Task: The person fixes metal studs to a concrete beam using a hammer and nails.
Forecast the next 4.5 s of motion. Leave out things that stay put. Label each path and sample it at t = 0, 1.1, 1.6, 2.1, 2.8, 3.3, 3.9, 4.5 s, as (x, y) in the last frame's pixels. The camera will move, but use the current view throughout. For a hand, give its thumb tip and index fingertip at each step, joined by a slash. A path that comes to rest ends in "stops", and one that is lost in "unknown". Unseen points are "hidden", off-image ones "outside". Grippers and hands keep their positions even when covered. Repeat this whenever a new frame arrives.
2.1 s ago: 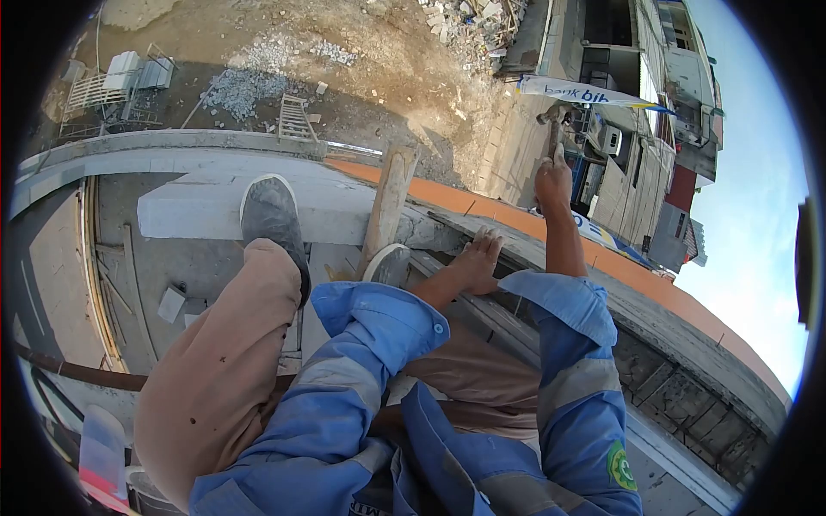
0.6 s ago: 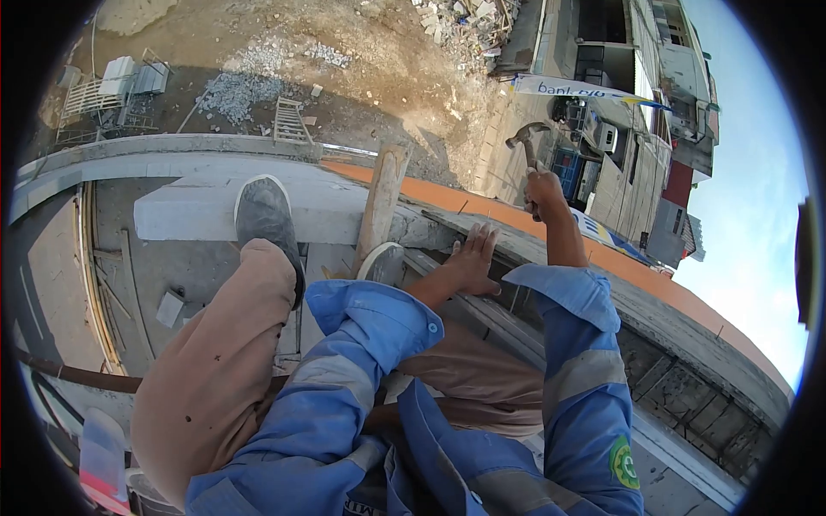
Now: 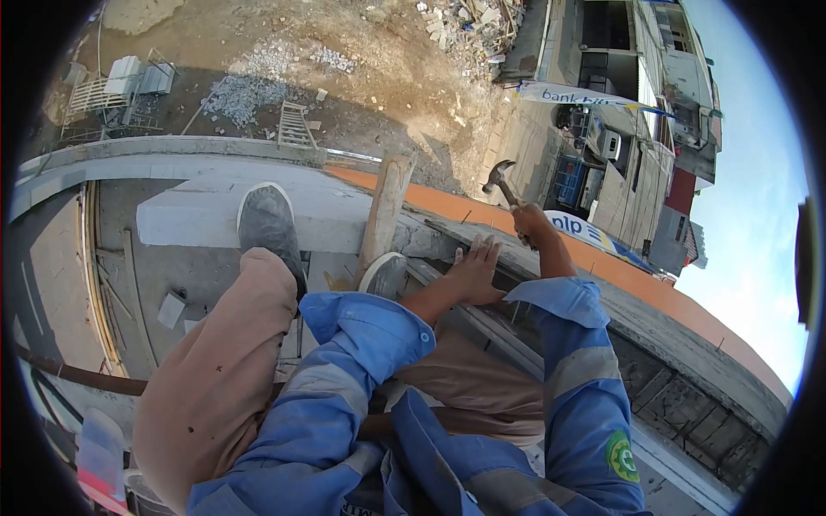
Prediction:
claw hammer: (508, 195) (452, 198) (491, 166) (509, 178) (522, 160) (535, 146) (524, 166) (487, 208)
left hand: (507, 299)/(495, 243) (620, 331)/(629, 276) (591, 345)/(601, 297) (588, 356)/(600, 296) (587, 366)/(600, 295) (587, 367)/(595, 294) (588, 371)/(596, 294) (593, 373)/(594, 296)
right hand: (511, 208)/(514, 223) (427, 217)/(424, 223) (470, 188)/(457, 196) (487, 188)/(470, 193) (501, 182)/(483, 189) (512, 167)/(495, 169) (501, 187)/(483, 195) (478, 204)/(462, 209)

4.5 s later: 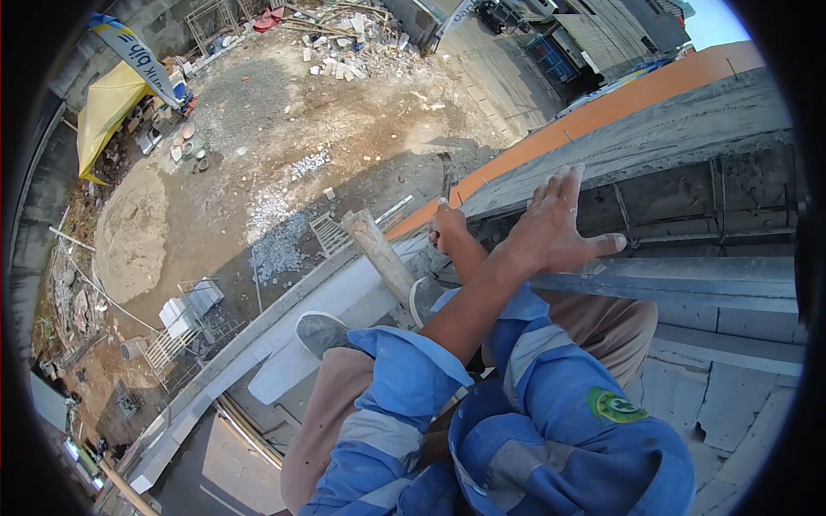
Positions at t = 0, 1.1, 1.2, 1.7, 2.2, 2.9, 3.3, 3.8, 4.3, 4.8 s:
claw hammer: (445, 187) (453, 197) (445, 180) (436, 195) (453, 201) (425, 179) (445, 201) (450, 200) (438, 176) (431, 163)
right hand: (436, 192)/(430, 207) (438, 209)/(433, 221) (435, 198)/(425, 209) (431, 217)/(423, 228) (444, 215)/(435, 224) (417, 201)/(415, 213) (439, 214)/(434, 225) (444, 210)/(433, 221) (432, 197)/(429, 210) (424, 191)/(423, 200)

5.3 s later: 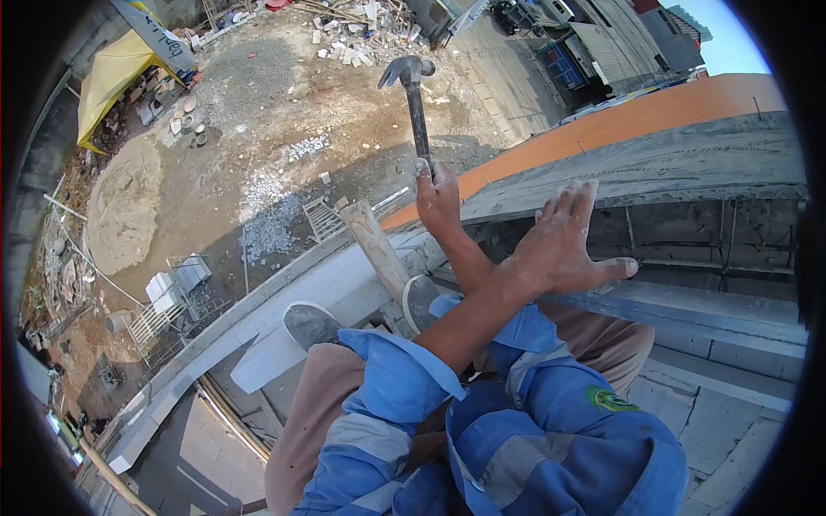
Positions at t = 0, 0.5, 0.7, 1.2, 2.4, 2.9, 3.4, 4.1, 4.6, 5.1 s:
claw hammer: (419, 129) (424, 120) (450, 203) (434, 174) (460, 153) (454, 134) (477, 153) (453, 118) (420, 47) (457, 108)
right hand: (420, 167)/(417, 176) (425, 162)/(421, 178) (440, 214)/(435, 224) (435, 197)/(430, 209) (472, 160)/(477, 154) (471, 136)/(480, 134) (492, 156)/(496, 150) (469, 123)/(470, 115) (436, 54)/(439, 47) (471, 108)/(481, 110)

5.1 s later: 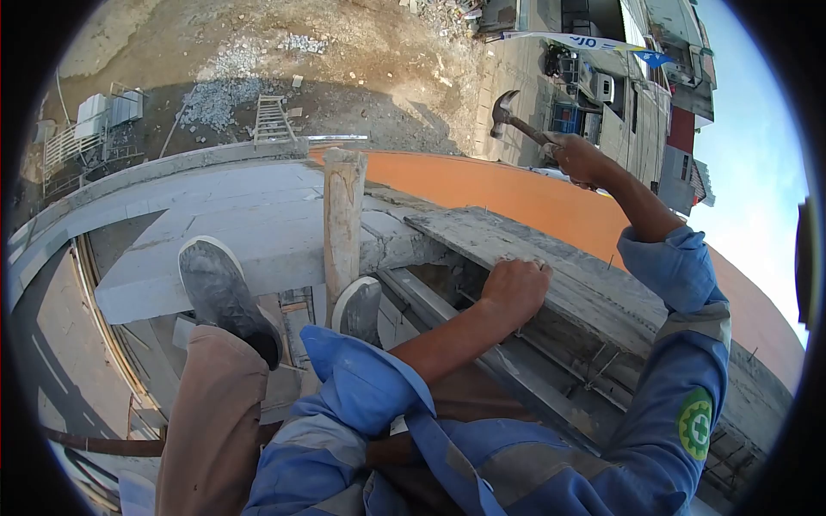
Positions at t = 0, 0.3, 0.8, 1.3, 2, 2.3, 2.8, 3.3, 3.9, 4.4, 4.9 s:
claw hammer: (532, 133) (597, 63) (596, 36) (547, 80) (577, 45) (508, 201) (564, 28) (414, 142) (542, 397) (451, 459) (453, 451)
left hand: (536, 282)/(538, 276) (537, 283)/(537, 276) (534, 283)/(540, 271) (534, 284)/(541, 269) (536, 282)/(541, 269) (532, 283)/(537, 272) (534, 282)/(541, 269) (537, 296)/(526, 266) (508, 286)/(502, 231) (537, 287)/(550, 228) (579, 286)/(594, 211)
right hand: (548, 147)/(549, 153) (593, 91)/(600, 86) (587, 69)/(588, 71) (564, 102)/(566, 97) (576, 77)/(580, 76) (525, 214)/(536, 215) (573, 51)/(576, 47) (462, 157)/(451, 161) (500, 442)/(492, 422) (449, 483)/(448, 455) (449, 480)/(442, 437)

